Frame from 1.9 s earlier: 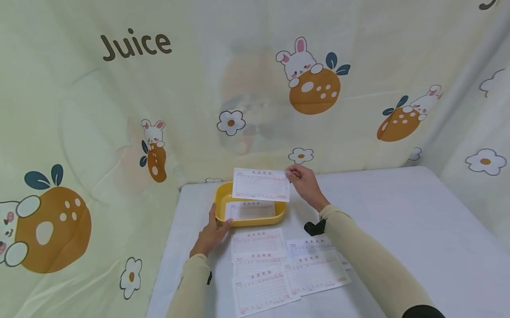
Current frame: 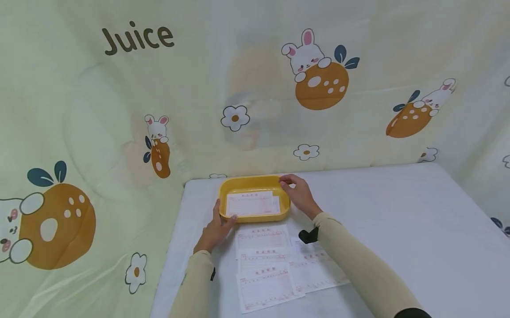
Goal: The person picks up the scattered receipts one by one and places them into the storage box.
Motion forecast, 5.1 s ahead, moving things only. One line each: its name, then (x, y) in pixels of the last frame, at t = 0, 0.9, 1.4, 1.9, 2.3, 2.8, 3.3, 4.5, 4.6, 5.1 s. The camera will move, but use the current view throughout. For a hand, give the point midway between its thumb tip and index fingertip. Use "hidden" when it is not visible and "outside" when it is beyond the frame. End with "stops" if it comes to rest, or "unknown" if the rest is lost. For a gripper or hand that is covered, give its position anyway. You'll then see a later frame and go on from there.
purple-printed paper receipt: (309, 247) (309, 247) (309, 247) (322, 245) (323, 243) (324, 240) (325, 233) (330, 221) (328, 219) (312, 209)
right hand: (288, 181) (342, 213) (347, 228) (349, 235) (350, 233) (350, 231) (352, 225) (362, 207) (360, 205) (345, 194)

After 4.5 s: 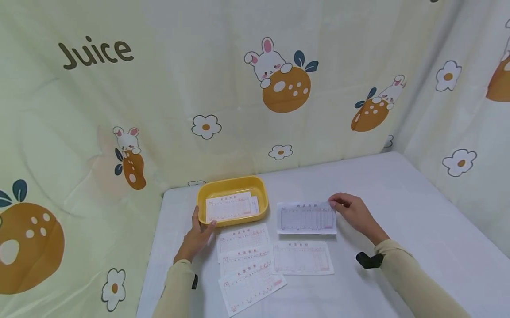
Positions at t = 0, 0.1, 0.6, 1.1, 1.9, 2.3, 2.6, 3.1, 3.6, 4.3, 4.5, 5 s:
purple-printed paper receipt: (307, 218) (305, 216) (290, 208) (272, 197) (232, 189) (224, 192) (226, 194) (233, 208) stops
right hand: (336, 201) (334, 199) (319, 190) (300, 181) (260, 173) (251, 175) (251, 177) (251, 181) (262, 183) (302, 207) (314, 217) (329, 239)

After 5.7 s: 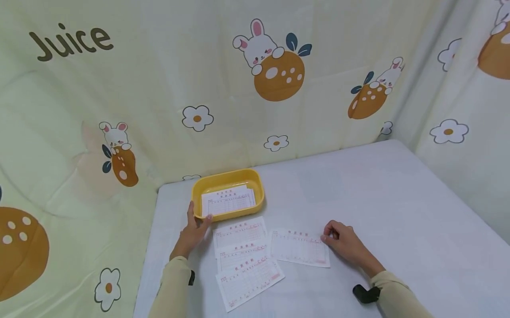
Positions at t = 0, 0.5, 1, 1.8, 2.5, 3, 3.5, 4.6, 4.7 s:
red-printed paper receipt: (300, 247) (300, 246) (300, 246) (302, 243) (304, 233) (298, 217) (287, 201) (252, 182) (247, 181)
right hand: (329, 234) (329, 232) (328, 231) (330, 229) (333, 219) (327, 202) (315, 189) (280, 170) (274, 168)

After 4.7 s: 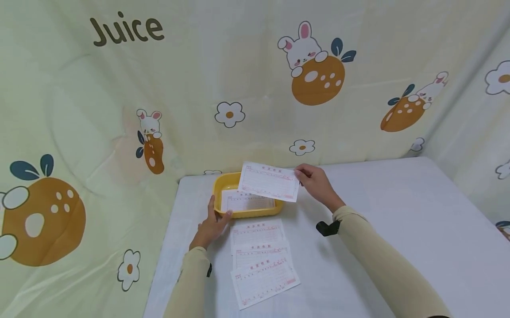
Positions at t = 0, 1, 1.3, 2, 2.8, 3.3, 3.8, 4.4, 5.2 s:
red-printed paper receipt: (269, 182) (243, 177) (251, 198) stops
right hand: (300, 172) (273, 167) (274, 170) (278, 175) (294, 195) (298, 216) (297, 236) (295, 246) (291, 251)

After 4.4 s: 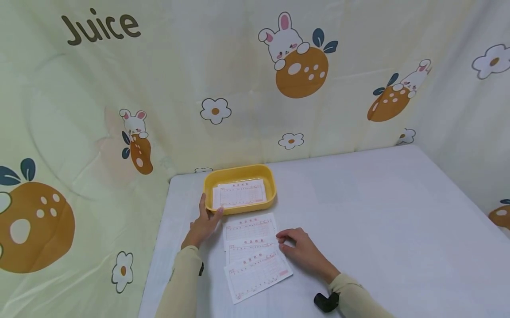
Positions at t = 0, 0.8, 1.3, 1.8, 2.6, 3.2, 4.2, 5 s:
red-printed paper receipt: (257, 275) (257, 274) (259, 275) (260, 274) (262, 272) (263, 258) (255, 201) (246, 181)
right hand: (286, 239) (282, 244) (283, 243) (285, 242) (287, 242) (290, 231) (285, 182) (275, 163)

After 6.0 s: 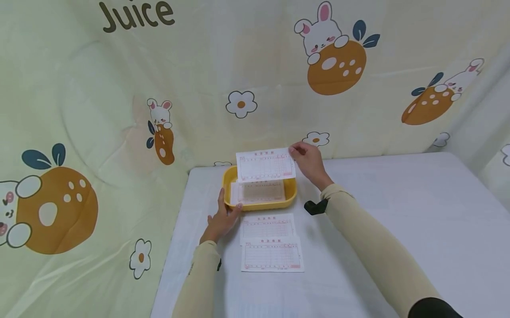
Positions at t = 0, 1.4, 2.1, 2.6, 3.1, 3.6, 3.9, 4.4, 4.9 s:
red-printed paper receipt: (265, 165) (256, 193) stops
red-printed paper receipt: (272, 254) (272, 254) (272, 254) (272, 254) (272, 254) (272, 254) (280, 258) (281, 258) (284, 253)
right hand: (297, 149) (291, 164) (302, 183) (307, 210) (308, 230) (306, 236) stops

